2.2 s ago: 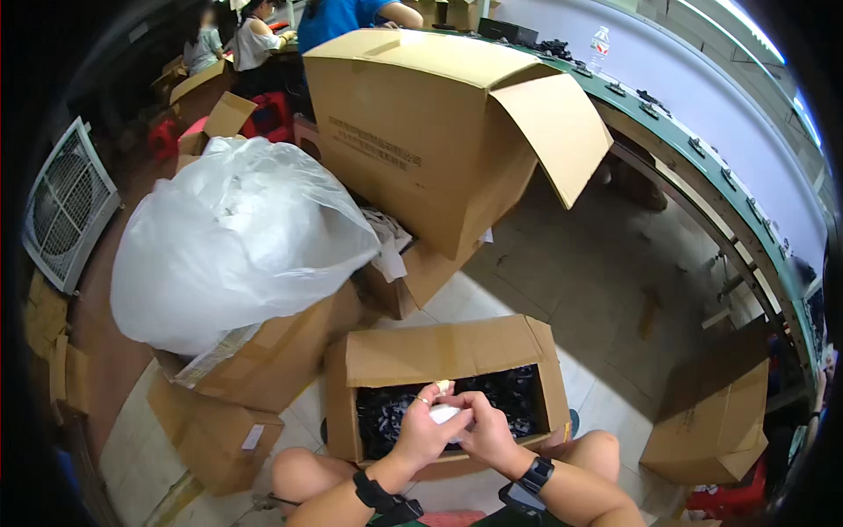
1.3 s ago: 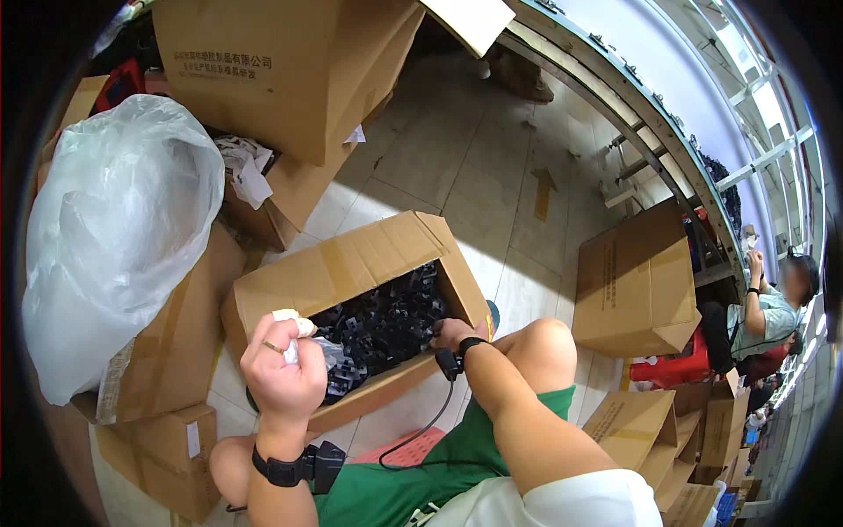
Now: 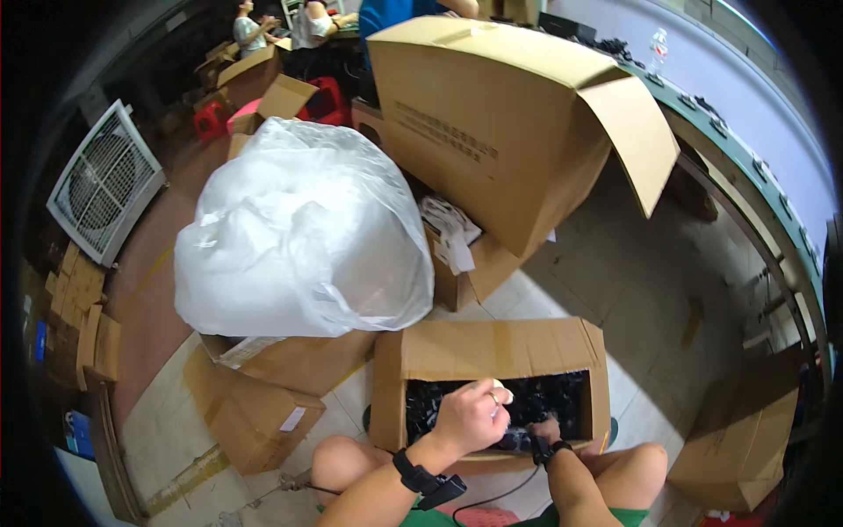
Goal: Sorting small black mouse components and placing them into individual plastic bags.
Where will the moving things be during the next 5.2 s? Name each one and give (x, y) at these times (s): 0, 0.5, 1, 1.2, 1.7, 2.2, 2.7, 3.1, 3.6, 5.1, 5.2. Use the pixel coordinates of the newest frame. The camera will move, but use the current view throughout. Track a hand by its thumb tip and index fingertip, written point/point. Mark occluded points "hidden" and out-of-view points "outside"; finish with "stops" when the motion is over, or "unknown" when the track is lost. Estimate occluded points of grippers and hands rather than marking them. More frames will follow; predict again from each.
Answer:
wad of crumpled clear plastic bags: (501, 399) (499, 404) (509, 422) (500, 425) (478, 401) (497, 429) (491, 412) (484, 411) (461, 399) (463, 398) (456, 394)
small clear plastic bag with black part: (518, 439) (528, 406) (526, 419) (523, 421) (520, 392) (525, 387) (537, 388) (512, 400) (514, 383) hidden hidden
left hand: (494, 406)/(500, 401) (502, 404)/(502, 397) (526, 434)/(520, 406) (516, 427)/(512, 407) (497, 393)/(485, 395) (509, 405)/(493, 421) (509, 397)/(500, 394) (499, 412)/(495, 407) (477, 393)/(467, 388) (458, 370)/(466, 361) (454, 366)/(461, 356)
right hand: (520, 427)/(535, 420) (512, 425)/(515, 408) (533, 408)/(525, 404) (529, 414)/(521, 406) (560, 378)/(541, 370) (536, 385)/(528, 380) (542, 386)/(536, 373) (530, 398)/(524, 391) (518, 399)/(518, 391) (457, 412)/(483, 372) (461, 413)/(485, 371)

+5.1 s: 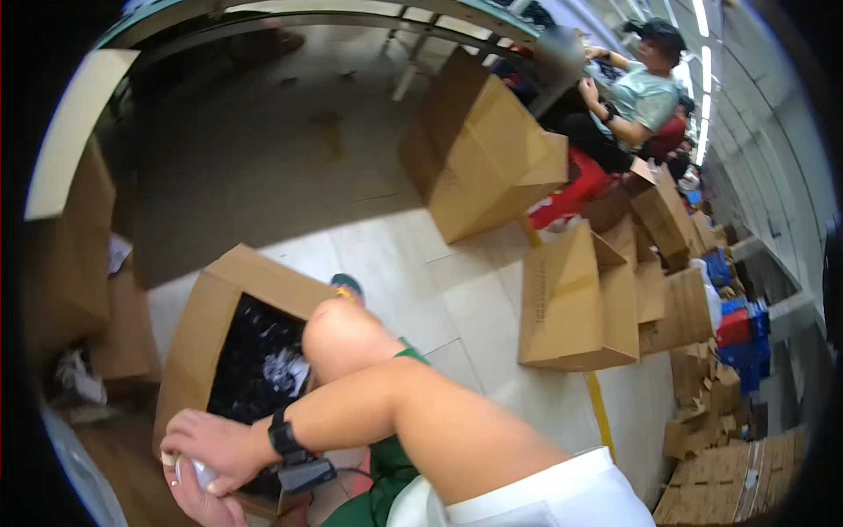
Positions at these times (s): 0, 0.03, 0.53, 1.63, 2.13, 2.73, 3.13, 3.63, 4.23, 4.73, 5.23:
wad of crumpled clear plastic bags: (202, 472) (195, 477) (184, 472) (199, 471) (198, 466) (181, 457) (196, 467) (210, 468) (217, 469) (233, 442) (195, 454)
left hand: (175, 461)/(172, 443) (171, 462)/(167, 444) (166, 465)/(154, 456) (176, 458)/(165, 447) (177, 454)/(167, 443) (182, 444)/(169, 437) (196, 455)/(179, 451) (215, 454)/(201, 447) (206, 441)/(195, 434) (236, 431)/(225, 425) (193, 443)/(184, 443)
right hand: (212, 488)/(172, 451) (213, 486)/(172, 448) (328, 250)/(338, 239) (252, 287)/(229, 244) (251, 181)/(219, 143) (282, 359)/(270, 345) (276, 385)/(262, 364) (254, 384)/(249, 378) (215, 419)/(210, 410) (221, 421)/(223, 395) (280, 389)/(275, 378)

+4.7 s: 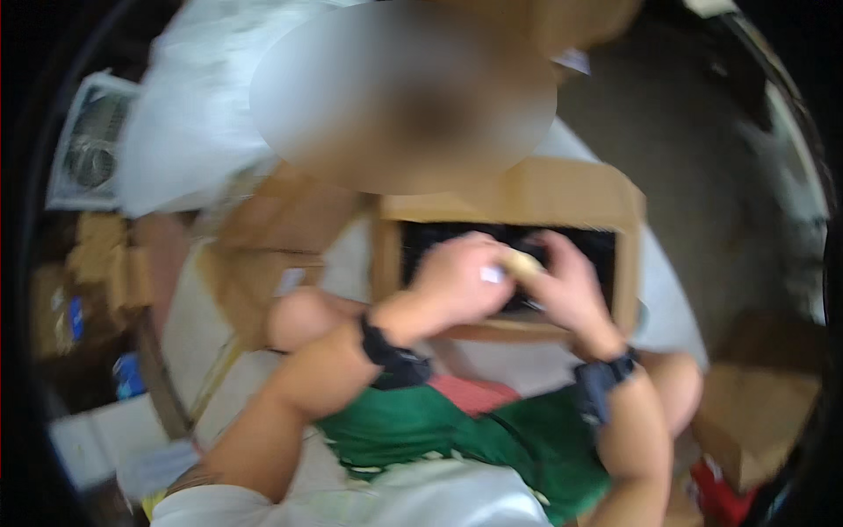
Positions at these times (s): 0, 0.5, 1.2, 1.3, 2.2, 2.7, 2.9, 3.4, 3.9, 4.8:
wad of crumpled clear plastic bags: (491, 274) (465, 238) (459, 244) (462, 251) (453, 243) (477, 242) (476, 264) (473, 235) (479, 232) (532, 240)
small clear plastic bag with black part: hidden hidden (502, 271) (502, 271) (480, 219) (514, 234) (518, 263) (518, 264) (523, 250) hidden
left hand: (508, 276)/(505, 260) (482, 234)/(471, 220) (482, 242)/(474, 225) (489, 251)/(481, 233) (476, 240)/(470, 197) (501, 219)/(507, 203) (499, 225)/(511, 214) (496, 238)/(504, 224) (500, 240)/(504, 226) (534, 270)/(526, 217)
right hand: (517, 259)/(533, 246) (529, 286)/(535, 277) (505, 277)/(515, 255) (519, 269)/(517, 243) (526, 221)/(522, 210) (552, 239)/(555, 215) (548, 224)/(535, 202) (562, 237)/(566, 234) (574, 238)/(576, 231) (516, 250)/(512, 230)

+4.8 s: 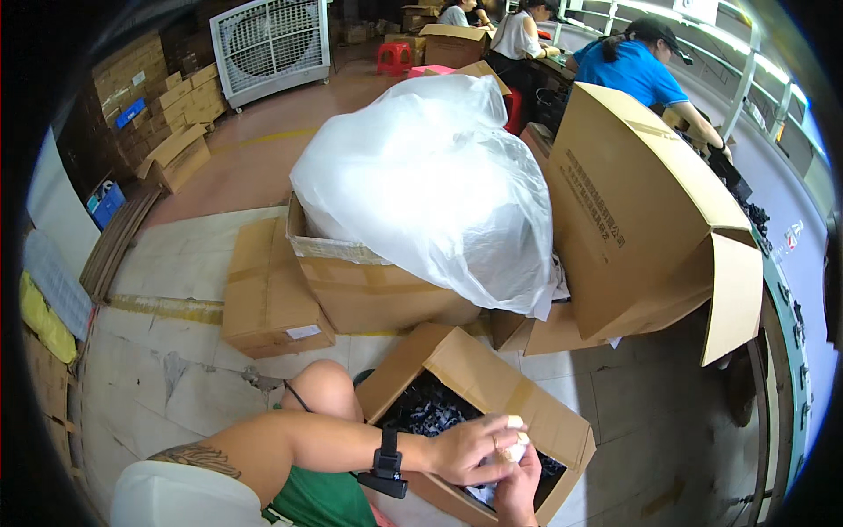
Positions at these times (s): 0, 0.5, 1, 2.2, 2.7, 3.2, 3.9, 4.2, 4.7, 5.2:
wad of crumpled clear plastic bags: (512, 449) (484, 433) (483, 451) (479, 444) (481, 381) (491, 409) (480, 438) (476, 445) (465, 439) (476, 430)
small clear plastic bag with black part: hidden hidden hidden hidden hidden (488, 486) (506, 453) (517, 437) (508, 430) (518, 443)
left hand: (505, 467)/(520, 435) (497, 445)/(507, 434) (497, 457)/(505, 446) (492, 448)/(501, 436) (492, 377)/(495, 372) (501, 420)/(489, 413) (496, 451)/(494, 446) (498, 429)/(501, 433) (486, 414)/(492, 416) (495, 430)/(497, 420)
right hand: (497, 449)/(501, 435) (587, 465)/(641, 424) (654, 498)/(745, 438) (651, 490)/(671, 489) (509, 479)/(509, 478) (506, 492)/(513, 491) (511, 463)/(509, 447) (514, 462)/(509, 458) (533, 482)/(523, 465) (542, 453)/(537, 445)

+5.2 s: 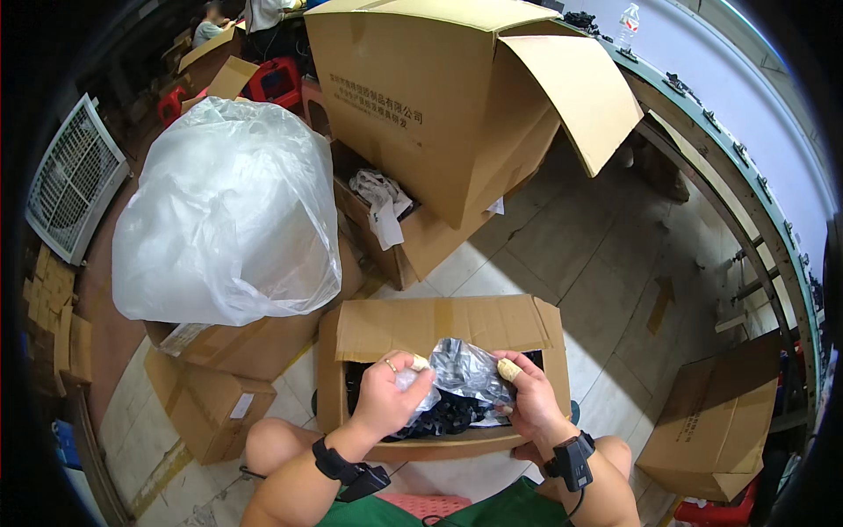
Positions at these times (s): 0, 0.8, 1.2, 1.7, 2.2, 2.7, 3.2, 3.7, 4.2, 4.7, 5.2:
wad of crumpled clear plastic bags: (415, 389) (418, 382) hidden hidden hidden hidden (428, 396) (445, 400) (461, 400) (416, 373) (442, 398)
small clear plastic bag with black part: (468, 370) (467, 372) (466, 395) (468, 393) (466, 381) (461, 387) (456, 384) hidden hidden hidden hidden
left hand: (432, 376)/(428, 365) (445, 391)/(448, 379) (446, 391)/(445, 384) (444, 389)/(443, 385) (448, 391)/(446, 385) (437, 382)/(435, 376) (444, 386)/(445, 381) (455, 400)/(444, 373) (480, 420)/(463, 370) (422, 377)/(428, 366) (443, 408)/(453, 404)
right hand: (500, 362)/(490, 357) (495, 385)/(487, 347) (482, 385)/(478, 373) (488, 386)/(481, 374) (494, 385)/(487, 373) (488, 386)/(484, 376) (458, 403)/(449, 384) (454, 420)/(446, 392) (450, 419)/(460, 379) (448, 411)/(449, 382) (487, 411)/(505, 389)

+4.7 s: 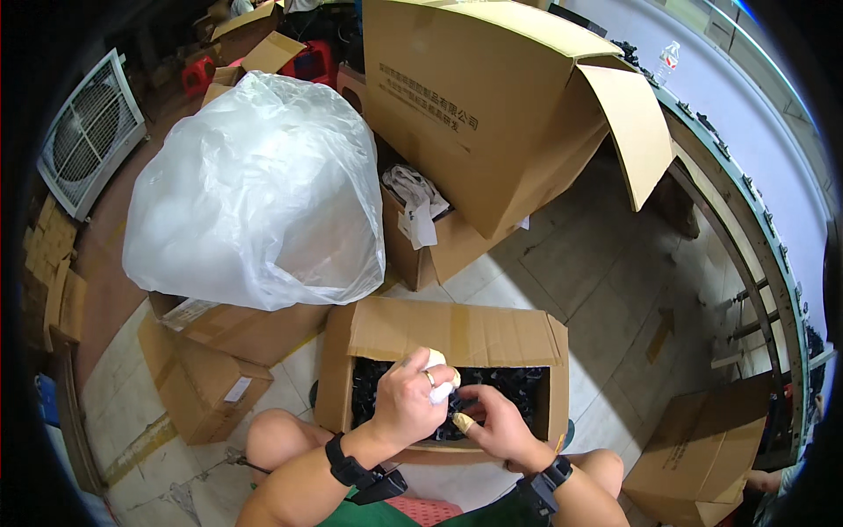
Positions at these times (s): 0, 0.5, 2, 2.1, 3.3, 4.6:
wad of crumpled clear plastic bags: (440, 385) (465, 413) (442, 397) (444, 395) (441, 389) (444, 417)
small clear plastic bag with black part: hidden hidden (477, 400) (477, 400) (470, 405) (561, 378)
left hand: (444, 389)/(453, 379) (465, 423)/(476, 420) (444, 406)/(453, 397) (444, 405)/(454, 397) (440, 398)/(451, 387) (459, 397)/(462, 397)
right hand: (459, 423)/(463, 394) (484, 421)/(503, 401) (459, 430)/(470, 419) (458, 431)/(469, 421) (459, 429)/(466, 418) (514, 390)/(525, 360)

